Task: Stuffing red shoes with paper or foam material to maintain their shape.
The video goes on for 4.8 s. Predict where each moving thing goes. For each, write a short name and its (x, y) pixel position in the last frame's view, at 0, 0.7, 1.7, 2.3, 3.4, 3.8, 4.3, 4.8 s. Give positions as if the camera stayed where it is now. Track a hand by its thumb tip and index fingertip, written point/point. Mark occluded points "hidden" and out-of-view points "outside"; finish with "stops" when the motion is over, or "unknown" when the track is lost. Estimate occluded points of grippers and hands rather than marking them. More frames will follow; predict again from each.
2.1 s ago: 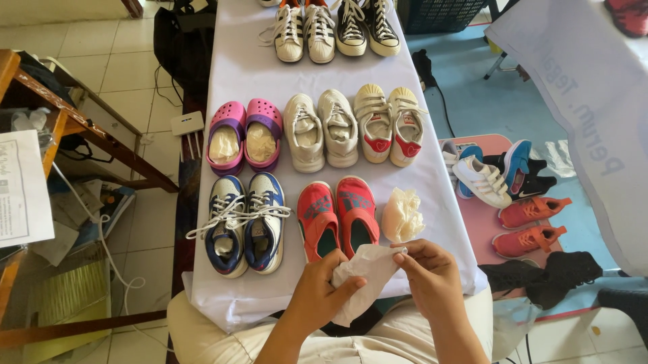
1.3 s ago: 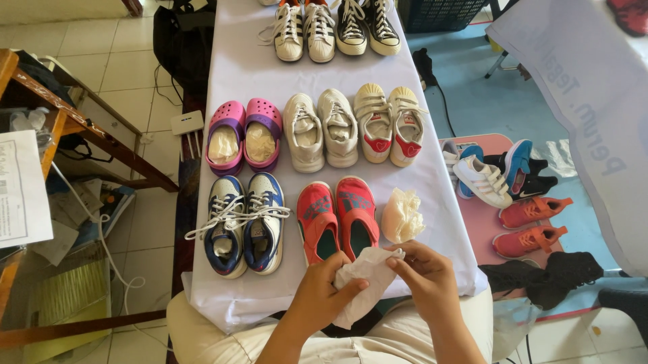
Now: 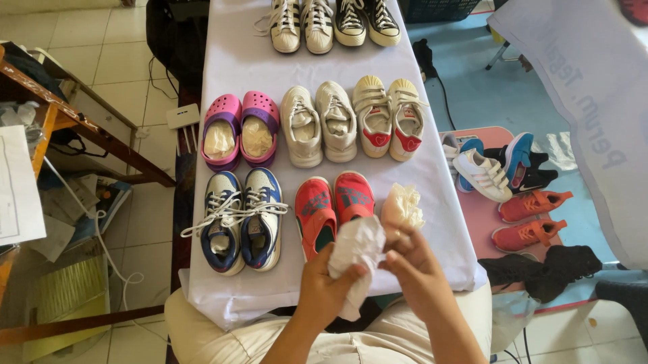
crumpled white paper: (356, 259) (362, 236) (413, 222) (397, 212) (476, 200) (480, 212) (446, 173) (400, 220)
cream-colored stuffing wad: (403, 209) (403, 209) (403, 209) (403, 209) (438, 232) (434, 233) (402, 197) (411, 200)
left hand: (365, 265)/(356, 257) (346, 254)/(349, 225) (379, 232)/(377, 220) (383, 235)/(368, 222) (383, 234)/(367, 225) (381, 241)/(369, 222) (380, 237)/(369, 221) (378, 233)/(366, 226)
right hand: (389, 255)/(385, 229) (368, 270)/(373, 232) (414, 241)/(410, 220) (394, 242)/(383, 228) (420, 243)/(448, 211) (433, 251)/(461, 215) (414, 205)/(433, 179) (375, 245)/(391, 219)

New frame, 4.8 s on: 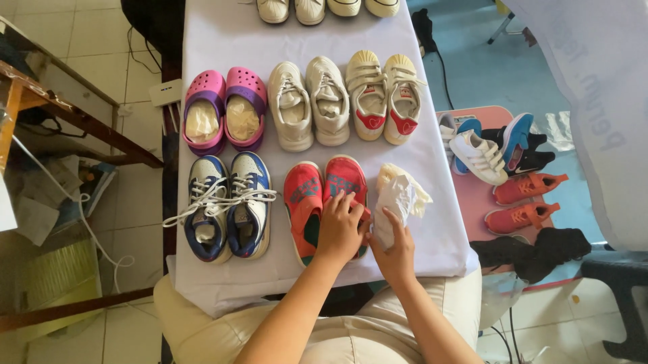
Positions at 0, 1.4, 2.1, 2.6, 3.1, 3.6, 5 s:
crumpled white paper: (393, 207) (391, 212) (391, 211) (390, 211) (390, 212) (390, 213) (356, 228)
red velcro-strap shoe: (346, 187) (347, 187) (347, 186) (347, 188) (348, 198) (348, 203) (342, 182)
left hand: (370, 220)/(358, 213) (363, 199)/(356, 205) (366, 204)/(357, 205) (352, 194)/(346, 197) (340, 186)/(337, 187) (308, 181)/(300, 184) (347, 211)/(339, 219)
right hand: (367, 233)/(384, 207) (363, 239)/(384, 212) (363, 239)/(382, 212) (362, 239)/(380, 214) (361, 239)/(380, 214) (362, 240)/(380, 216) (353, 249)/(355, 224)

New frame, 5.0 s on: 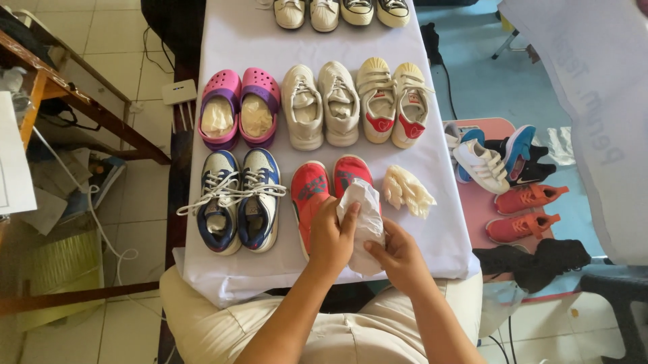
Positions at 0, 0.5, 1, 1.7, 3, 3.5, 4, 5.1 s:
crumpled white paper: (363, 220) (368, 223) (423, 208) (390, 227) (417, 210) (387, 235) (383, 232) (358, 232)
red velcro-strap shoe: (351, 177) (351, 177) (358, 191) (356, 181) (355, 200) (353, 196) (353, 194) (353, 186)
left hand: (356, 204)/(347, 212) (351, 197)/(338, 175) (365, 207)/(365, 196) (376, 199)/(372, 192) (324, 200)/(331, 191) (343, 218)/(342, 208) (343, 218)/(351, 206) (363, 216)/(347, 217)
right hand: (360, 241)/(362, 218) (368, 239)/(367, 223) (427, 216)/(427, 203) (397, 224)/(390, 227) (420, 229)/(420, 217) (401, 233)/(396, 215) (397, 230)/(395, 226) (369, 237)/(375, 223)

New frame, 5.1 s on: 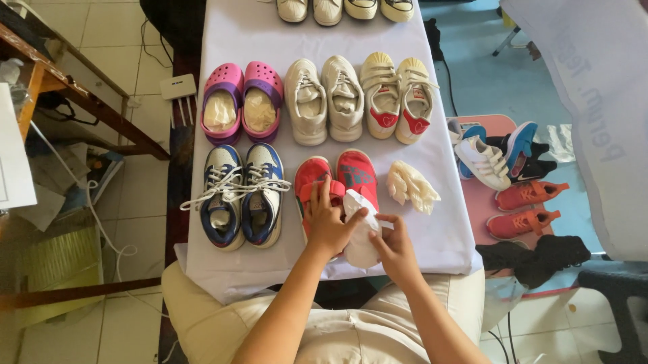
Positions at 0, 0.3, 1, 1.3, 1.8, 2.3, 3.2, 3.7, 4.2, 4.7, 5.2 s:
crumpled white paper: (361, 227) (359, 231) (364, 233) (365, 234) (364, 232) (366, 230) (365, 219) (370, 216) (367, 216) (369, 211) (366, 209)
left hand: (368, 211)/(351, 213) (362, 215)/(348, 212) (365, 218)/(350, 212) (366, 217)/(350, 211) (365, 216)/(353, 208) (367, 219)/(354, 202) (366, 250)/(368, 223) (368, 228)/(365, 224) (368, 225)/(368, 226) (367, 220)/(366, 216) (371, 234)/(368, 212)
right hand: (373, 233)/(378, 219) (373, 228)/(374, 220) (372, 210)/(361, 184) (368, 204)/(372, 190) (384, 203)/(383, 195) (385, 203)/(377, 199) (386, 206)/(374, 202) (381, 208)/(372, 205) (378, 214)/(369, 197) (372, 218)/(364, 195) (372, 208)/(365, 199)

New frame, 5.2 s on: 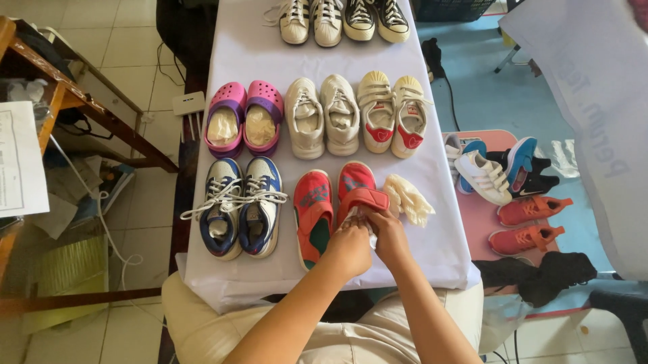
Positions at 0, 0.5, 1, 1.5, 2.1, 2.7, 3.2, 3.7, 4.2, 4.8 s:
crumpled white paper: (359, 220) (365, 223) (366, 233) (364, 233) (361, 231) (364, 227) (356, 232) (354, 235) stops
left hand: (364, 245)/(362, 224) (365, 252)/(368, 223) (360, 259)/(357, 229) (361, 250)/(363, 221) (361, 248)/(358, 226) (345, 239)/(345, 217) (341, 235)/(341, 217) (336, 238)/(345, 221) (337, 237)/(347, 220) (336, 238)/(344, 228)
right hand: (366, 220)/(359, 211) (373, 219)/(360, 209) (376, 221)/(366, 209) (376, 219)/(366, 209) (367, 227)/(364, 215) (377, 238)/(369, 225) (374, 246)/(360, 235) (370, 244)/(360, 240) (368, 249)/(357, 240) (359, 246)/(353, 229)

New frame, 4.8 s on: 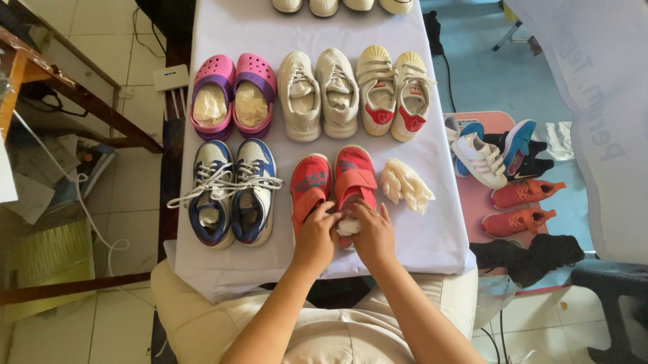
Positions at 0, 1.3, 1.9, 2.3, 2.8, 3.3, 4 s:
crumpled white paper: (348, 222) (361, 218) (363, 218) (364, 219) (356, 206) hidden hidden
left hand: (333, 225)/(342, 215) (360, 228)/(361, 207) (357, 225)/(364, 213) (358, 225)/(363, 215) (366, 225)/(366, 211) (361, 222)/(366, 213) (359, 215)/(357, 204)
right hand: (356, 233)/(350, 215) (373, 219)/(377, 199) (378, 222)/(382, 207) stops

